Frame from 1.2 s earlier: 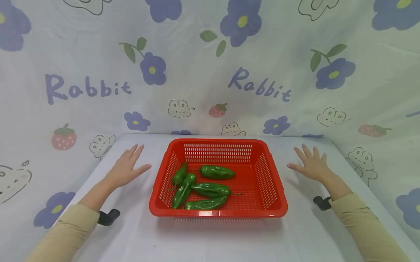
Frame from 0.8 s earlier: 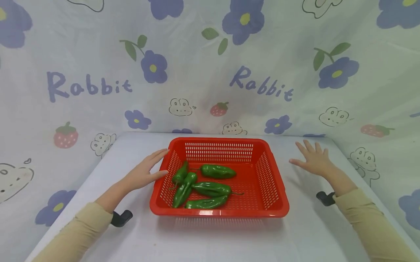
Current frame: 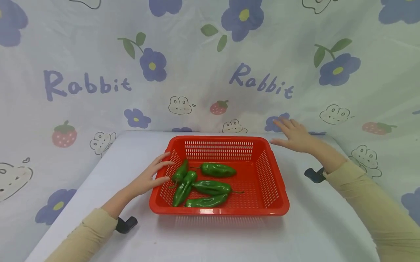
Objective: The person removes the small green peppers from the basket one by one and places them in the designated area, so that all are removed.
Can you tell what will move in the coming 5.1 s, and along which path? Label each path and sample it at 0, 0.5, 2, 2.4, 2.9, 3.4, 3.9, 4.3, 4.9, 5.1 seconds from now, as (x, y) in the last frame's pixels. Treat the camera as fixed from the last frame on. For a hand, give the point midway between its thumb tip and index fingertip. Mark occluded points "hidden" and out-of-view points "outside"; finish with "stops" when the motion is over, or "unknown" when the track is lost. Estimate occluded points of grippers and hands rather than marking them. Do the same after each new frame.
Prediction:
green pepper: (218, 170) (218, 170) (218, 170) (216, 170) (217, 170) (216, 167) (217, 156) (222, 147) (240, 131) (247, 130)
right hand: (267, 131) (230, 137) (204, 163) (203, 169) (204, 170) (204, 167) (205, 156) (210, 144) (230, 126) (238, 125)

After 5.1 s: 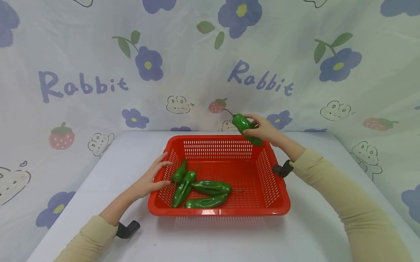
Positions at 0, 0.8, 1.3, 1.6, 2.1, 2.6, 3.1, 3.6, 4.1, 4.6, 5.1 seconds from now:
green pepper: (247, 129) (277, 131) (285, 138) (289, 145) (289, 153) (289, 157) (290, 161) (290, 161) (290, 162) (286, 159) (286, 159)
right hand: (237, 124) (270, 122) (279, 130) (282, 136) (283, 146) (283, 151) (283, 154) (283, 156) (284, 153) (287, 147) (285, 134)

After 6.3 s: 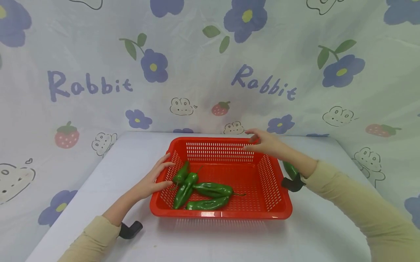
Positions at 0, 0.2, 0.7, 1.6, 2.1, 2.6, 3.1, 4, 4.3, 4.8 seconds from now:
green pepper: (214, 190) (214, 190) (214, 190) (214, 190) (214, 190) (214, 190) (214, 190) (214, 190) (217, 188) (225, 187)
right hand: (238, 141) (230, 145) (215, 157) (208, 173) (206, 179) (205, 179) (208, 180) (205, 192) (207, 190) (217, 185)

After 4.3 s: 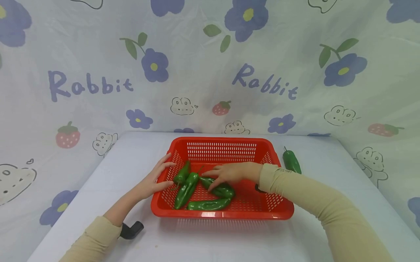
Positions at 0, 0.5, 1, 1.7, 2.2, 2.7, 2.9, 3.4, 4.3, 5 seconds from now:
green pepper: (218, 188) (226, 187) (235, 184) (233, 171) (234, 156) (244, 139) (253, 133) (279, 131) (309, 145) (308, 155)
right hand: (208, 190) (218, 185) (230, 182) (233, 177) (225, 159) (236, 137) (247, 131) (275, 126) (306, 141) (304, 152)

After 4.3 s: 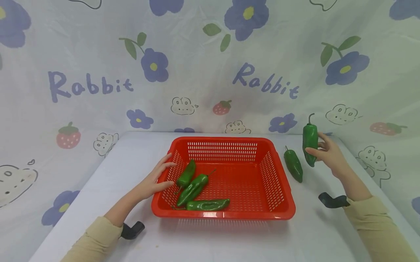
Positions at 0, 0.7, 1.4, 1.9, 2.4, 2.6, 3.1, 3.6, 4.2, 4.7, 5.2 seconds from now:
green pepper: (310, 144) (309, 155) (306, 163) stops
right hand: (307, 140) (306, 151) (304, 163) (305, 165) (305, 165) (305, 165) (306, 164) (307, 156) (284, 132) (249, 128) (213, 146)

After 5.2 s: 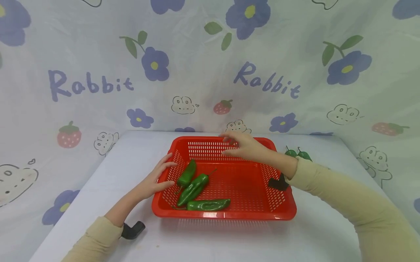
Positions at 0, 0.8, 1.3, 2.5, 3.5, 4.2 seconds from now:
green pepper: (188, 173) (188, 173) (186, 175) (187, 176) (204, 155) (236, 140)
right hand: (214, 146) (185, 171) (181, 173) (179, 178) (194, 156) (226, 139)

